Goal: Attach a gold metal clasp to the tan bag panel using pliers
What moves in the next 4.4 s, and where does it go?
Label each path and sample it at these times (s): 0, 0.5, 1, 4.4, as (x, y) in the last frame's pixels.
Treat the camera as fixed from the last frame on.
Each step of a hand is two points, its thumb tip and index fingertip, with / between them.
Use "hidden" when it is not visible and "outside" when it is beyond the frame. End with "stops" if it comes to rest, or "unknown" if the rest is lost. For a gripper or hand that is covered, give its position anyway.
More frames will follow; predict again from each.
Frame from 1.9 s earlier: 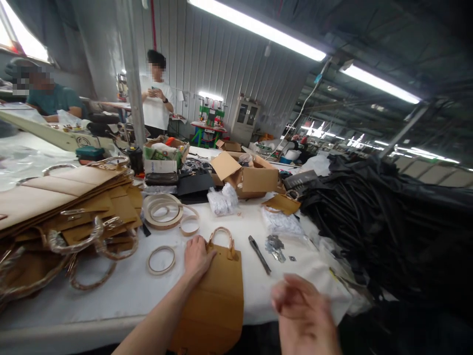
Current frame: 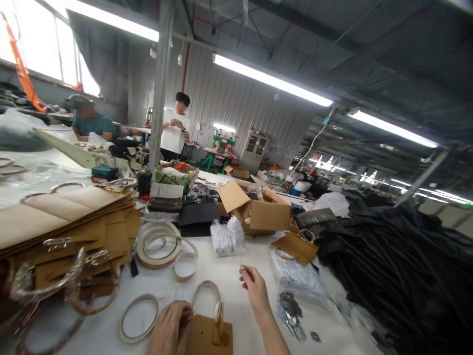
gold metal clasp: (242, 267) outside outside outside
right hand: (242, 268)/(240, 270) outside outside outside

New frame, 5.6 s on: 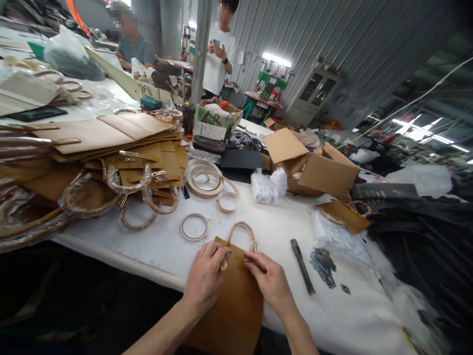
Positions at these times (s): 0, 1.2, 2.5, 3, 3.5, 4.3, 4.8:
left hand: (220, 260)/(233, 255) (231, 249)/(229, 253) (233, 244)/(225, 252) (235, 246)/(231, 252) (236, 251)/(233, 256) (235, 248)/(231, 254) (234, 246)/(228, 254)

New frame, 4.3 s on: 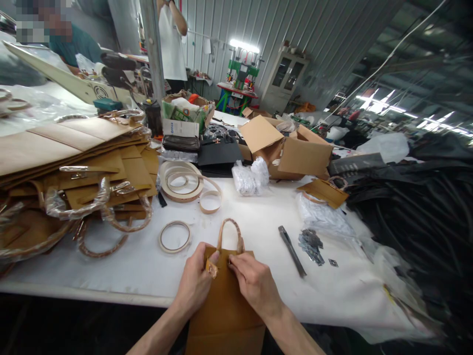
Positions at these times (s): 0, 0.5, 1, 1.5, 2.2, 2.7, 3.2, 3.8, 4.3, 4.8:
tan bag panel with handle: (225, 303) (225, 306) (224, 306) (224, 307) (225, 308) (224, 306) (266, 314) (277, 353) (233, 324) (228, 320)
left hand: (218, 252)/(216, 259) (217, 250)/(213, 259) (216, 252)/(212, 260) (216, 254)/(215, 259) (219, 258)/(217, 263) (216, 255)/(215, 259) (268, 339)/(264, 278) (261, 307)/(259, 263) (226, 276)/(223, 264) (216, 259)/(203, 233)
right hand: (234, 265)/(226, 258) (234, 265)/(226, 261) (236, 271)/(224, 259) (232, 267)/(226, 266) (231, 267)/(226, 271) (230, 271)/(228, 260) unknown

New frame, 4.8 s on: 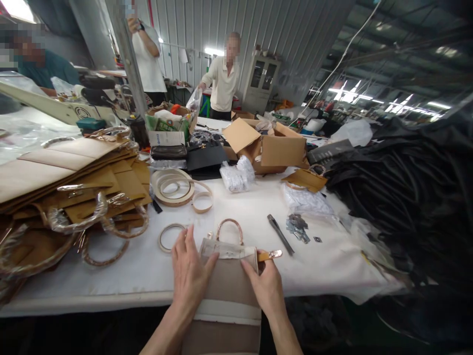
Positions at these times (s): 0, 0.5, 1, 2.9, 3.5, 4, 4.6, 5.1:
small metal backing plate: (318, 239) (318, 239) (318, 239) (320, 238) (244, 251) (230, 258) stops
left hand: (212, 250)/(198, 229) (223, 257)/(229, 256) (223, 257)/(228, 255) unknown
right hand: (244, 259)/(252, 251) (244, 253)/(247, 237) (235, 253)/(232, 249) (320, 238)/(320, 237) (250, 249)/(249, 251) (233, 256)/(231, 260) stops

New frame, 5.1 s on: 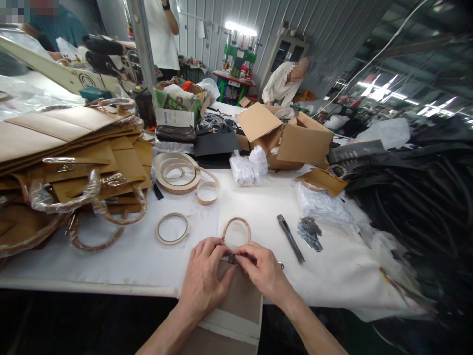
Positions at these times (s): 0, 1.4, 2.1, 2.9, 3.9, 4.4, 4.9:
tan bag panel with handle: (236, 307) (237, 307) (236, 300) (233, 298) (230, 299) (228, 308) (222, 309)
dark metal pliers tool: (290, 239) (290, 239) (297, 235) (260, 241) (259, 250) (263, 263) (258, 260)
right hand: (238, 256)/(233, 258) (249, 257)/(247, 254) (299, 223)/(292, 218) (263, 216)/(262, 241) (258, 236)/(257, 255) (265, 246)/(265, 269) unknown

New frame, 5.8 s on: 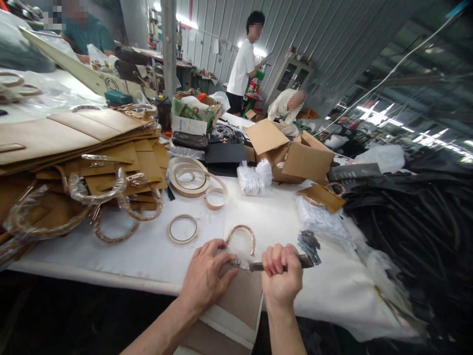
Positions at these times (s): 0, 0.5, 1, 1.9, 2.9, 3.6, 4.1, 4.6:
dark metal pliers tool: (281, 263) (261, 260) (262, 259) (280, 266) (267, 247) (248, 257) (251, 254) (254, 252)
right hand: (284, 245)/(282, 265) (262, 242)/(263, 263) (262, 242)/(263, 263) (280, 247)/(282, 271) (268, 224)/(271, 246) (234, 242)/(240, 260) unknown

